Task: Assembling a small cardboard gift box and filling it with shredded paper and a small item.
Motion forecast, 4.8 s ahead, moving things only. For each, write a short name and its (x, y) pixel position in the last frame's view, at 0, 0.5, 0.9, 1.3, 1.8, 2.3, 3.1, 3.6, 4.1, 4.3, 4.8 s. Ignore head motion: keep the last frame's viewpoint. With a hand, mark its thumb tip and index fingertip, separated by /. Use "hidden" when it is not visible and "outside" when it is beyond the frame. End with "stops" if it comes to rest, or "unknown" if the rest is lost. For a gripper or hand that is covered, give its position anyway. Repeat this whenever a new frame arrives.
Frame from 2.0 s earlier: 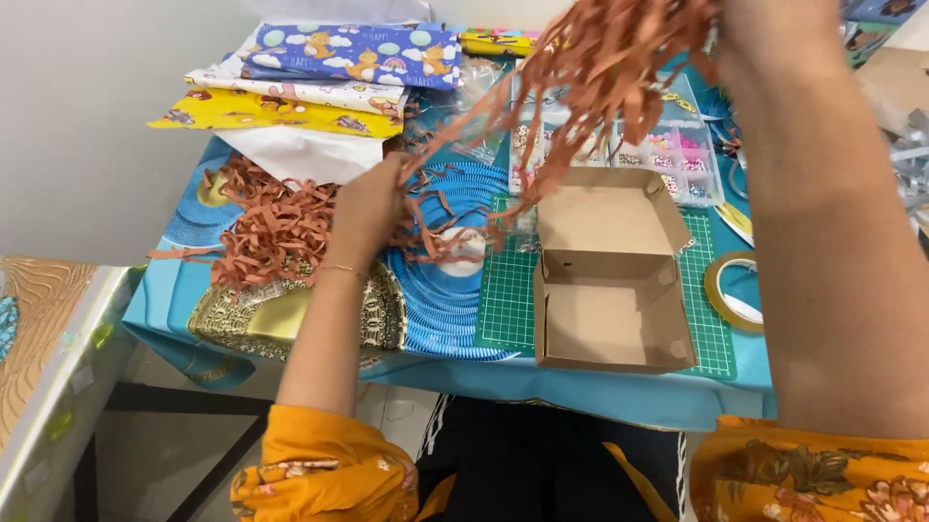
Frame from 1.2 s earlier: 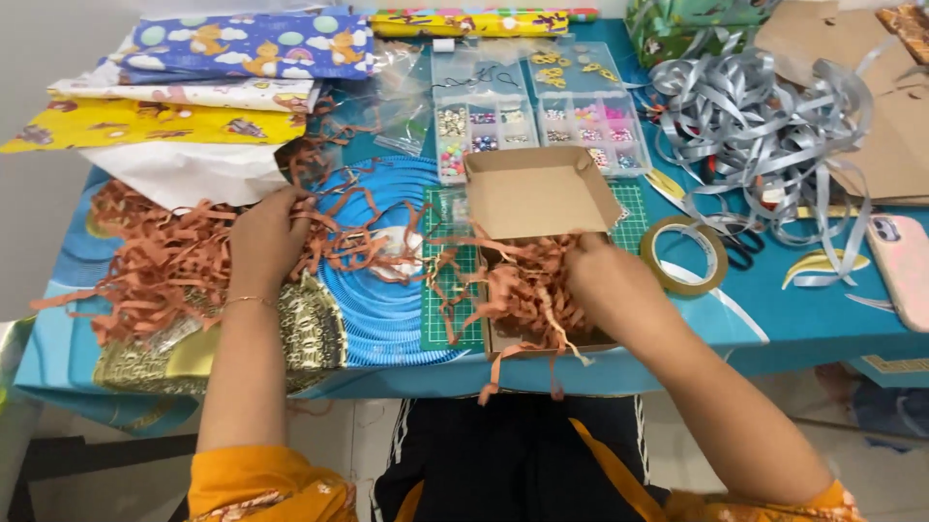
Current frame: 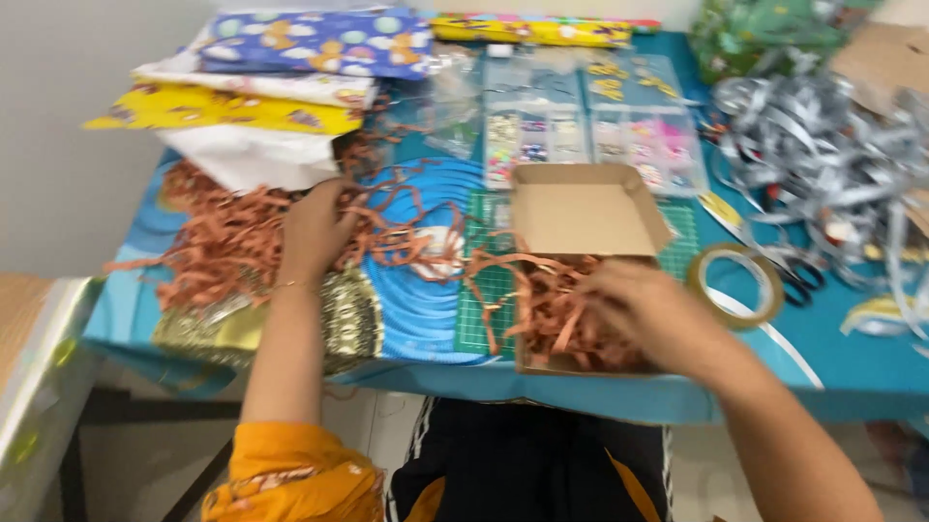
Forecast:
brown cardboard box: (585, 273) (585, 273) (585, 273) (585, 273) (585, 273) (585, 273) (585, 273) (585, 273) (585, 273) (585, 273) (599, 251)
bunch of brown shredded paper: (573, 312) (557, 339) (557, 339) (557, 339) (572, 316) (587, 291) (587, 284) (605, 287) (601, 287) (600, 289) (631, 283)
few brown paper strands: (414, 244) (429, 253) (426, 238) (462, 142) (567, 279) hidden hidden hidden hidden hidden hidden
left hand: (362, 201)/(357, 189) (363, 251)/(330, 195) (347, 211)/(286, 150) (357, 206)/(367, 177) (426, 246)/(407, 174) (501, 246)/(508, 236) (522, 232)/(506, 209) (555, 297)/(556, 308) (539, 295)/(570, 264) (558, 303)/(564, 293) (547, 300)/(518, 228)
right hand: (599, 314)/(576, 301) (458, 259)/(458, 211) (458, 237)/(457, 225) (527, 147)/(497, 111) (597, 297)/(583, 272) (585, 292)/(580, 264) (588, 324)/(585, 304) (612, 312)/(601, 308) (609, 300)/(598, 297) (598, 288)/(585, 275) (674, 297)/(667, 261)

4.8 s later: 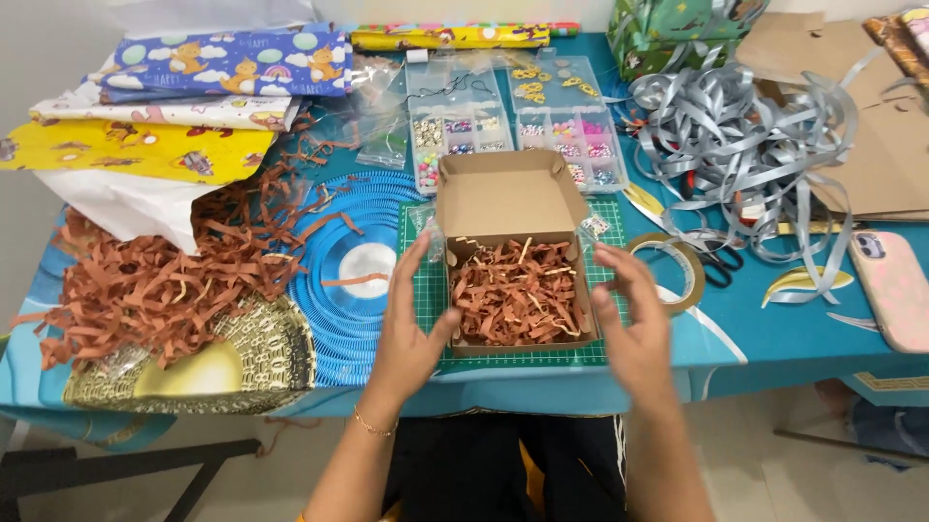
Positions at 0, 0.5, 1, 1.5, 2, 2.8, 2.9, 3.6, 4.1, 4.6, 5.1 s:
brown cardboard box: (514, 257) (495, 254) stops
small bag of letter beads: (594, 228) (594, 228) (588, 214) (599, 213) (524, 306) (521, 297) stops
small bag of white beads: hidden (574, 246) (574, 246) (574, 246) (574, 249) (574, 254) (580, 252) (499, 293) (496, 294) (496, 294) hidden
small bag of pale beads: hidden hidden hidden hidden (572, 218) (572, 218) (572, 218) (572, 218) (572, 217) (567, 215) (486, 293)
left hand: (466, 312)/(436, 240) (499, 355)/(451, 261) (498, 356)/(459, 265) (497, 358)/(450, 265) (504, 366)/(454, 268) (504, 374)/(442, 259) (505, 374)/(442, 261) (504, 368)/(438, 259) (496, 354)/(434, 259) (495, 355)/(434, 260) (492, 353)/(420, 255)
right hand: (595, 293)/(587, 257) (588, 293)/(576, 255) (581, 222)/(594, 206) (600, 195)/(598, 188) (531, 290)/(520, 278) (586, 256)/(589, 246) (593, 252)/(592, 241) (515, 277)/(507, 245) (562, 238)/(578, 204) (558, 218)/(554, 204) (516, 252)/(507, 223)

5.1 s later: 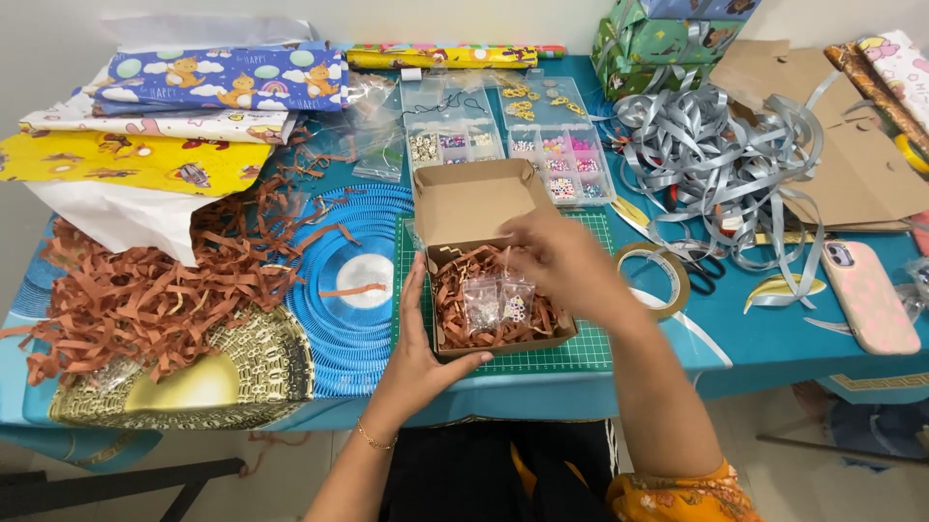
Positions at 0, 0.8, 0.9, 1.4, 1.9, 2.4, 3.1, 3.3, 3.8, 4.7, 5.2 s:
small clear bag of beads: hidden (560, 221) (563, 219) (464, 305) (465, 295) (465, 295) hidden hidden hidden hidden hidden
small bag of blue beads: hidden hidden hidden hidden hidden (568, 221) (490, 296) (488, 295) (403, 308) stops
small bag of metallic beads: hidden hidden hidden hidden hidden hidden hidden hidden hidden (568, 254) (434, 313)
left hand: (489, 358)/(419, 261) (480, 346)/(422, 266) (480, 347)/(422, 266) (489, 349)/(426, 262) (490, 346)/(451, 282) (489, 345)/(451, 284) (490, 348)/(448, 280) (491, 347)/(447, 279) (492, 348)/(452, 304) (489, 342)/(447, 297) (490, 341)/(449, 305)
right hand: (512, 259)/(503, 231) (560, 220)/(562, 218) (572, 212)/(571, 209) (470, 292)/(464, 277) (559, 224)/(558, 215) (566, 227)/(562, 201) (493, 288)/(483, 268) (500, 283)/(501, 260) (566, 198)/(561, 186) (572, 250)/(567, 242) (545, 275)/(536, 247)

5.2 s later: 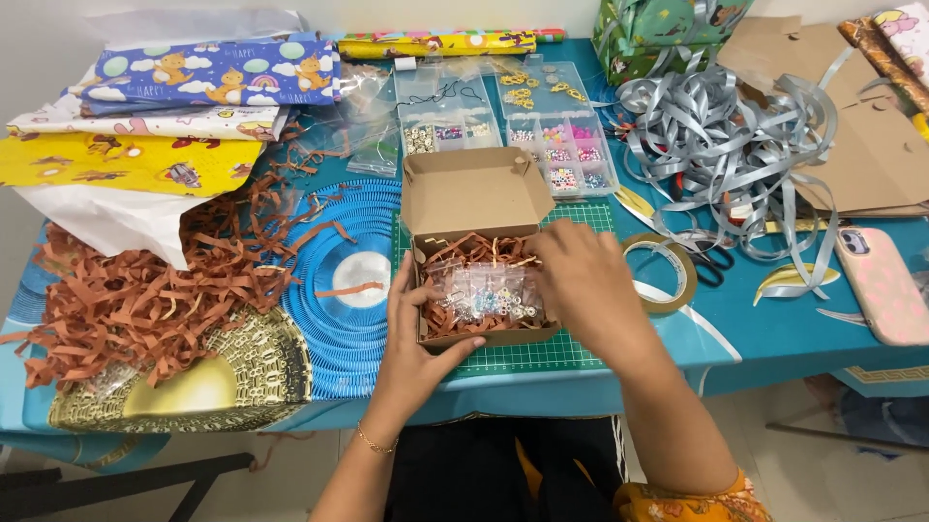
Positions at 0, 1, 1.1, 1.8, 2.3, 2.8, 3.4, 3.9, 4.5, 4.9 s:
brown cardboard box: (480, 246) (400, 248) (404, 249) (362, 269) (368, 269) (374, 269) (375, 269) (371, 270) (340, 271) (353, 273)
small bag of pink beads: hidden (518, 238) (518, 240) (481, 243) (340, 336) (341, 344) stops
small bag of purple beads: hidden hidden hidden (455, 230) (455, 230) (464, 225) (413, 296) (404, 304) hidden hidden
small bag of dark beads: hidden hidden hidden hidden hidden hidden hidden (465, 216) (436, 203) (383, 263)
left hand: (485, 339)/(442, 304) (384, 339)/(351, 337) (385, 342)/(352, 340) (370, 372)/(329, 368) (377, 373)/(333, 366) (381, 376)/(303, 298) (386, 378)/(334, 313) (372, 373)/(317, 339) (349, 366)/(284, 347) (360, 369)/(299, 344)
right hand: (542, 269)/(531, 241) (514, 237)/(514, 227) (519, 233)/(513, 211) (499, 232)/(502, 232) (376, 298)/(367, 279) (469, 238)/(484, 221) (406, 278)/(404, 279) (462, 205)/(464, 199) (442, 197)/(441, 200) (396, 254)/(401, 258)

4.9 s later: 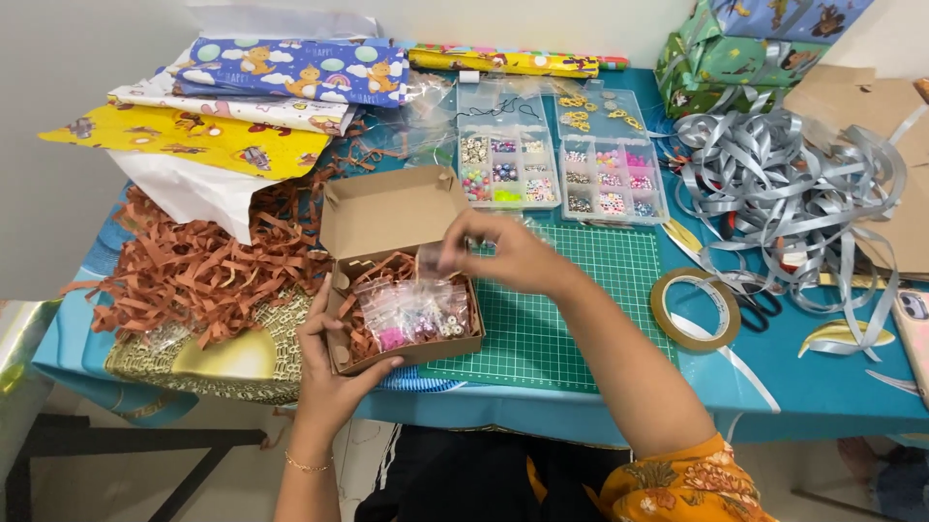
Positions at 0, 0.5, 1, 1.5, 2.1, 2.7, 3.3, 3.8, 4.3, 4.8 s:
brown cardboard box: (402, 268) (401, 267) (400, 267) (400, 267) (403, 268) (403, 269) (400, 271) (414, 270) (423, 268) (431, 266)
small bag of dark beads: (433, 262) (425, 300) hidden hidden hidden hidden hidden hidden hidden hidden
small bag of pastel beads: hidden (493, 234) (497, 240) (394, 316) (398, 322) (398, 322) hidden hidden hidden hidden
small bag of multicolored beads: hidden hidden hidden (502, 229) (479, 233) (490, 233) (401, 337) stops
small bag of pink and purple beads: hidden hidden hidden (506, 243) hidden hidden hidden (502, 240) (506, 220) (447, 324)
left hand: (395, 361)/(343, 328) (395, 358)/(347, 325) (395, 360)/(348, 321) (401, 364)/(356, 326) (395, 360)/(346, 329) (400, 366)/(354, 329) (408, 372)/(360, 323) (413, 375)/(376, 317) (418, 382)/(386, 316) (422, 382)/(390, 313)
right hand: (447, 255)/(450, 260) (494, 210)/(495, 211) (489, 254)/(498, 232) (398, 296)/(401, 295) (469, 243)/(473, 234) (489, 219)/(484, 222) (426, 266)/(426, 255) (491, 254)/(492, 224) (510, 218)/(516, 212) (547, 210)/(547, 201)

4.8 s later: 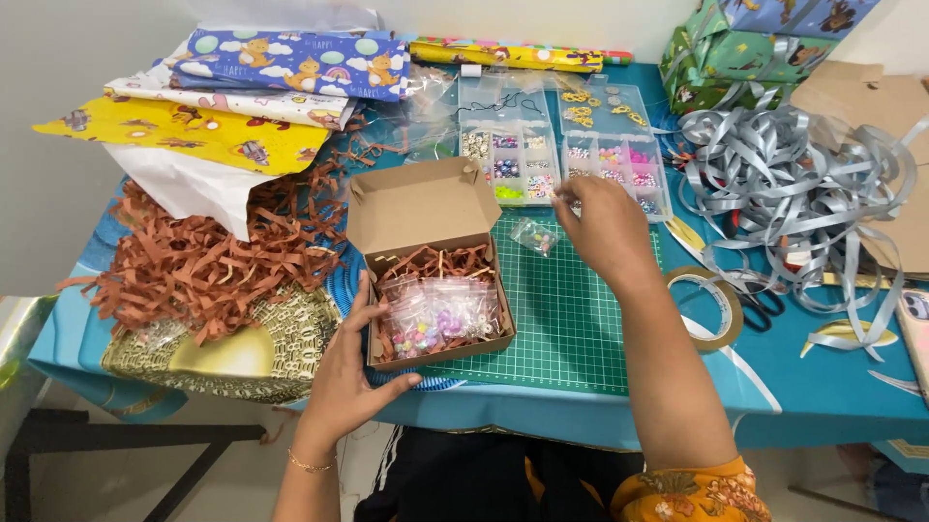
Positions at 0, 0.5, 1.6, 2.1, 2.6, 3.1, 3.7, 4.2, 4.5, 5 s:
brown cardboard box: (431, 261) (432, 261) (432, 266) (599, 287) (546, 334) (542, 331) (564, 256) stops
small bag of mixed beads: (534, 236) (532, 239) (472, 302) hidden hidden hidden hidden hidden hidden hidden
left hand: (422, 378)/(390, 308) (423, 375)/(390, 308) (351, 256)/(338, 227) (551, 291)/(519, 239) (477, 302)/(481, 267) (453, 357)/(462, 310) (505, 298)/(494, 243) (507, 301)/(492, 246) (505, 302)/(491, 247) (513, 305)/(494, 251)
right hand: (549, 205)/(549, 196) (532, 260)/(539, 234) (488, 209)/(493, 187) (655, 247)/(657, 265) (599, 344)/(625, 298) (626, 378)/(635, 332) (629, 310)/(639, 255) (615, 303)/(637, 260) (613, 312)/(642, 262) (606, 312)/(620, 266)

